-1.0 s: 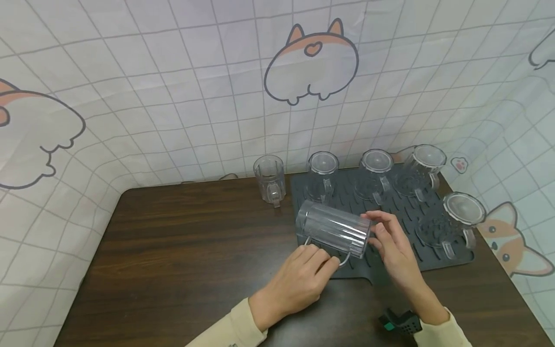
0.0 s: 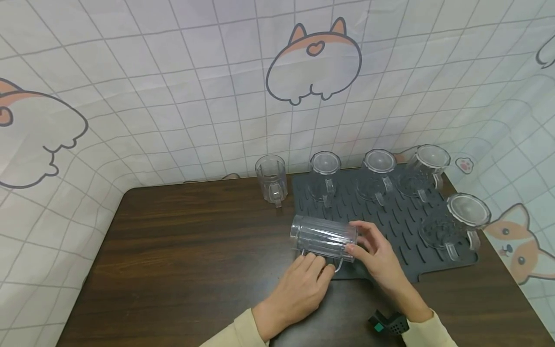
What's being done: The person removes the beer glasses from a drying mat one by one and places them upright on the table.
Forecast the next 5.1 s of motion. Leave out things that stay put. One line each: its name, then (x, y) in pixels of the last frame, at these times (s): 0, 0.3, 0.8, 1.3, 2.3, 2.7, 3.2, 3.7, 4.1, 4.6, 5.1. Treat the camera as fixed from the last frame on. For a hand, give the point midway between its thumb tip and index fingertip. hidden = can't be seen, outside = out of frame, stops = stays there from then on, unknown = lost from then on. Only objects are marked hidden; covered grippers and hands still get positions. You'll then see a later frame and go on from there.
clear beer mug: (323, 238) (324, 238) (325, 238) (327, 234) (332, 217) (326, 215) (323, 217) stops
left hand: (327, 267) (327, 267) (326, 266) (329, 263) (289, 235) (290, 233) (296, 235) (294, 233) stops
right hand: (345, 231) (343, 232) (344, 231) (348, 226) (354, 214) (348, 213) (343, 214) stops

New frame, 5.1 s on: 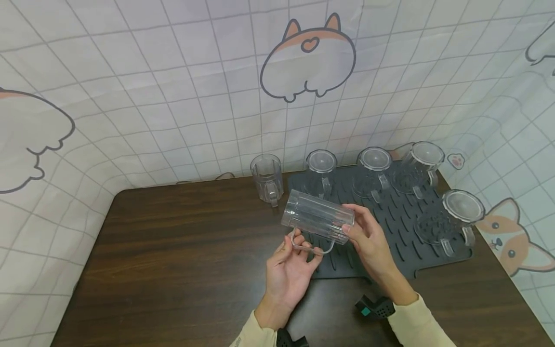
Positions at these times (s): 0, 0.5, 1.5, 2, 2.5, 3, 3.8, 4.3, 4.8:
clear beer mug: (318, 217) (315, 214) (289, 199) (267, 187) (249, 180) (231, 181) (224, 186) (227, 188) (232, 188)
left hand: (291, 230) (288, 229) (268, 219) (256, 212) (244, 206) (229, 204) (223, 202) (227, 200) (233, 200)
right hand: (339, 214) (352, 209) (423, 204) (476, 203) (483, 213) (467, 231) (446, 241) (441, 245) (439, 247)

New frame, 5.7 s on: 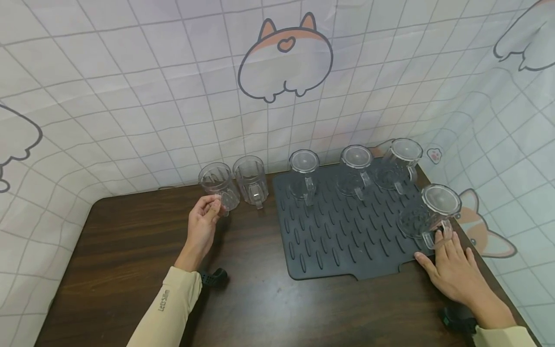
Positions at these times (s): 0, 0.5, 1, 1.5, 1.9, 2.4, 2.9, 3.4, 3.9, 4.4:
left hand: (222, 197) (224, 197) (219, 195) (208, 194) (196, 190) (199, 187) (222, 188) (278, 204) (332, 224) (373, 235)

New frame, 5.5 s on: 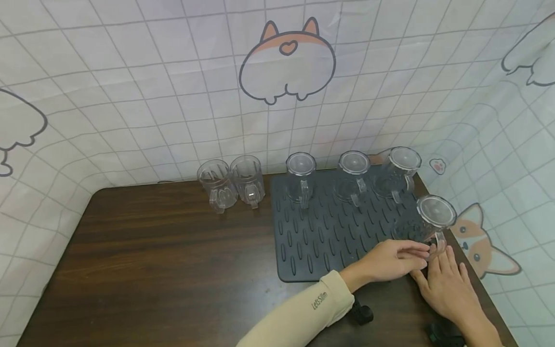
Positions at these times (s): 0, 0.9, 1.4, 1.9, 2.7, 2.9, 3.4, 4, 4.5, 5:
clear beer mug: (425, 222) (425, 223) (423, 225) (420, 219) (413, 224) (412, 227) (405, 228) (395, 228) (390, 229) (382, 229)
left hand: (421, 251) (429, 252) (427, 252) (415, 246) (399, 247) (396, 247) (389, 249) (380, 248) (372, 250) (365, 251)

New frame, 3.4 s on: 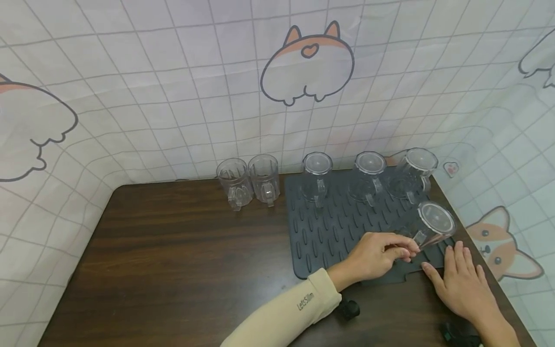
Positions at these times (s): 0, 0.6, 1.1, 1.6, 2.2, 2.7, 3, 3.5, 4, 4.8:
clear beer mug: (422, 227) (412, 227) (406, 228) (398, 228) (394, 230) (388, 230) (383, 228) (373, 227) (368, 226) (363, 228)
left hand: (407, 248) (397, 247) (390, 248) (382, 249) (379, 252) (372, 253) (368, 251) (357, 250) (351, 251) (346, 248)

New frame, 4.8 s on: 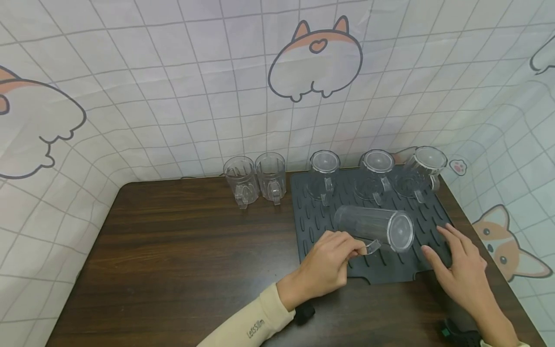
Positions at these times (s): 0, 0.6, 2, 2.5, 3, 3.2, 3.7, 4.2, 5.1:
clear beer mug: (373, 227) (364, 223) (349, 229) (346, 230) (341, 232) (341, 232) (341, 231) (345, 229) (351, 219)
left hand: (355, 246) (346, 249) (348, 259) (347, 261) (343, 261) (343, 261) (343, 260) (343, 257) (317, 236)
right hand: (424, 233) (416, 226) (384, 223) (374, 223) (364, 227) (364, 227) (364, 227) (367, 226) (374, 216)

